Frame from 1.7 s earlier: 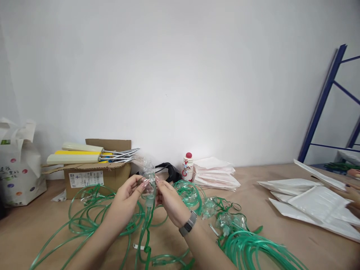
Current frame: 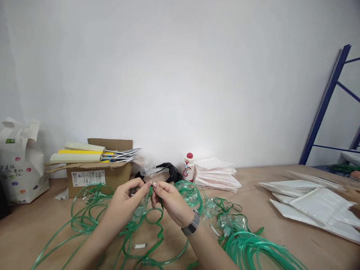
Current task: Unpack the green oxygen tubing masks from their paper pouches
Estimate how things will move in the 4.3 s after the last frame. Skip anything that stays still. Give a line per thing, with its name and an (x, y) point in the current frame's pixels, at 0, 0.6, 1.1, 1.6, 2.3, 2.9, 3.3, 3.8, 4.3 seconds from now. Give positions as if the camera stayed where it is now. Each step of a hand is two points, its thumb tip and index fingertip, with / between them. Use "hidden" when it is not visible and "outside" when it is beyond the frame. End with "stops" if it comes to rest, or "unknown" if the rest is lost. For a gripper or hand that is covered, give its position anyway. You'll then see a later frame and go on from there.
clear oxygen mask: (141, 201) (125, 190) (130, 196) (138, 202) (134, 201) (133, 200) (138, 199) (149, 208) (154, 206)
green elastic strap: (159, 231) (153, 225) (156, 228) (159, 235) (148, 232) (150, 232) (154, 233) (154, 236) (160, 235)
green oxygen tubing: (152, 255) (146, 253) (147, 255) (146, 256) (146, 256) (145, 256) (144, 256) (146, 260) (150, 259)
left hand: (152, 182)/(143, 197) (130, 170)/(122, 183) (138, 176)/(130, 190) (147, 180)/(137, 198) (142, 175)/(132, 194) (140, 175)/(131, 193) (146, 177)/(138, 195) (159, 191)/(153, 205) (163, 191)/(158, 206)
right hand: (154, 182)/(154, 198) (153, 185)/(155, 201) (151, 184)/(149, 202) (152, 184)/(152, 193) (158, 181)/(147, 189) (156, 180)/(150, 194) (150, 184)/(146, 194) (152, 186)/(153, 196) (160, 180)/(161, 191)

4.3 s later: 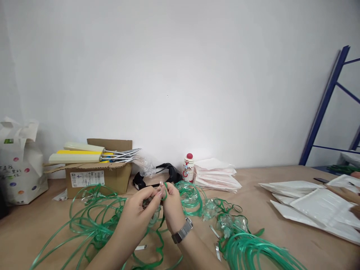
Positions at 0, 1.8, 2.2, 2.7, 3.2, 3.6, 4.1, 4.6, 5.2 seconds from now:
clear oxygen mask: (153, 207) (151, 204) (153, 205) (133, 195) (88, 183) (117, 191) (123, 190) (130, 188) (136, 183)
green elastic strap: (160, 236) (156, 232) (156, 233) (176, 217) (187, 237) (185, 232) stops
green oxygen tubing: (149, 261) (152, 252) (150, 254) (149, 236) (126, 229) (137, 238) (128, 245) (128, 244) (133, 236)
left hand: (162, 192)/(158, 207) (158, 187)/(155, 199) (158, 186)/(156, 200) (139, 175)/(132, 192) (91, 160)/(88, 173) (120, 164)/(117, 179) (120, 166)/(125, 182) (128, 188)/(134, 183) (126, 190)/(140, 188)

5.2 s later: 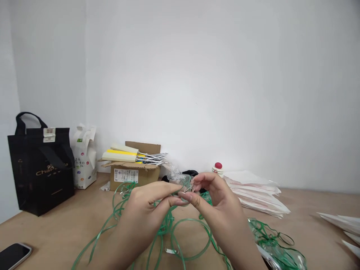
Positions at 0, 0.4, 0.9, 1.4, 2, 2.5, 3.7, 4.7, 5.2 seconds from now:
clear oxygen mask: (184, 189) (181, 188) (179, 189) (176, 189) (177, 199) (183, 207) (182, 193) (165, 178) (161, 176)
green oxygen tubing: (188, 240) (185, 239) (182, 239) (181, 240) (185, 242) (191, 247) (194, 243) (186, 249) (180, 246)
left hand: (176, 194)/(190, 195) (170, 191)/(182, 187) (169, 189)/(180, 185) (163, 191)/(177, 193) (180, 197)/(183, 204) (186, 209)/(189, 210) (184, 184)/(181, 185) (169, 178)/(164, 175) (167, 175)/(159, 170)
right hand: (185, 190)/(193, 182) (181, 187)/(190, 183) (181, 185)/(190, 183) (174, 193)/(180, 188) (186, 191)/(189, 204) (195, 193)/(202, 209) (198, 205)/(191, 200) (163, 193)/(169, 205) (165, 197)/(165, 210)

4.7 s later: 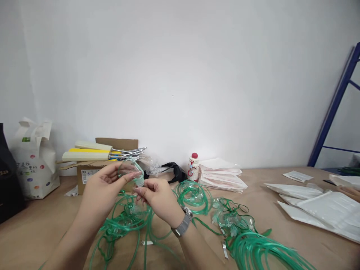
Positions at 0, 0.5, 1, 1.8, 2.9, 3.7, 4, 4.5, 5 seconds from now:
clear oxygen mask: (134, 172) (127, 170) (127, 168) (128, 168) (96, 157) (168, 179) (220, 209) hidden hidden
green oxygen tubing: (155, 236) (147, 236) (149, 236) (153, 235) (143, 247) (165, 235) stops
left hand: (138, 171)/(133, 169) (133, 168)/(126, 164) (131, 167)/(122, 163) (130, 166)/(124, 163) (105, 157)/(97, 152) (154, 176)/(153, 176) (143, 174)/(142, 168) (145, 179)/(141, 157) (136, 170)/(133, 156)
right hand: (133, 187)/(139, 199) (130, 191)/(131, 204) (132, 187)/(136, 202) (133, 188)/(143, 208) (116, 207)/(127, 228) (174, 186)/(169, 170) (234, 216)/(220, 205) unknown

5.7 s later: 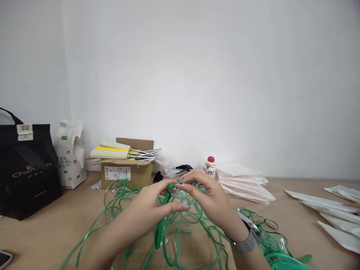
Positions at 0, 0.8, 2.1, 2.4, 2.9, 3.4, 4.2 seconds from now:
clear oxygen mask with green strap and tubing: (179, 199) (180, 198) (187, 202) (185, 201) (180, 199) (182, 202) (178, 204)
left hand: (183, 199)/(181, 182) (181, 200)/(174, 201) (184, 192)/(178, 201) (182, 187)/(181, 203) (172, 181)/(174, 193) (176, 181)/(170, 201) (168, 180)/(169, 193)
right hand: (182, 182)/(181, 185) (180, 176)/(180, 181) (194, 175)/(191, 185) (189, 182)/(186, 194) (188, 181)/(186, 196) (186, 184)/(185, 198) (185, 187)/(185, 201)

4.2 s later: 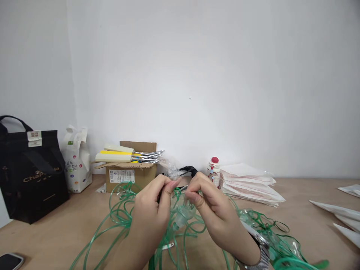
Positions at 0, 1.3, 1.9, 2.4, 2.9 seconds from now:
clear oxygen mask with green strap and tubing: (183, 205) (182, 208) (185, 199) (181, 188) (175, 181)
left hand: (172, 182)/(173, 195) (158, 167)/(156, 186) (178, 186)/(179, 190) (174, 178)/(171, 187) (169, 173)/(170, 176)
right hand: (189, 188)/(190, 203) (190, 193)/(188, 207) (186, 180)/(185, 188) (192, 174)/(181, 173) (186, 180)/(176, 183)

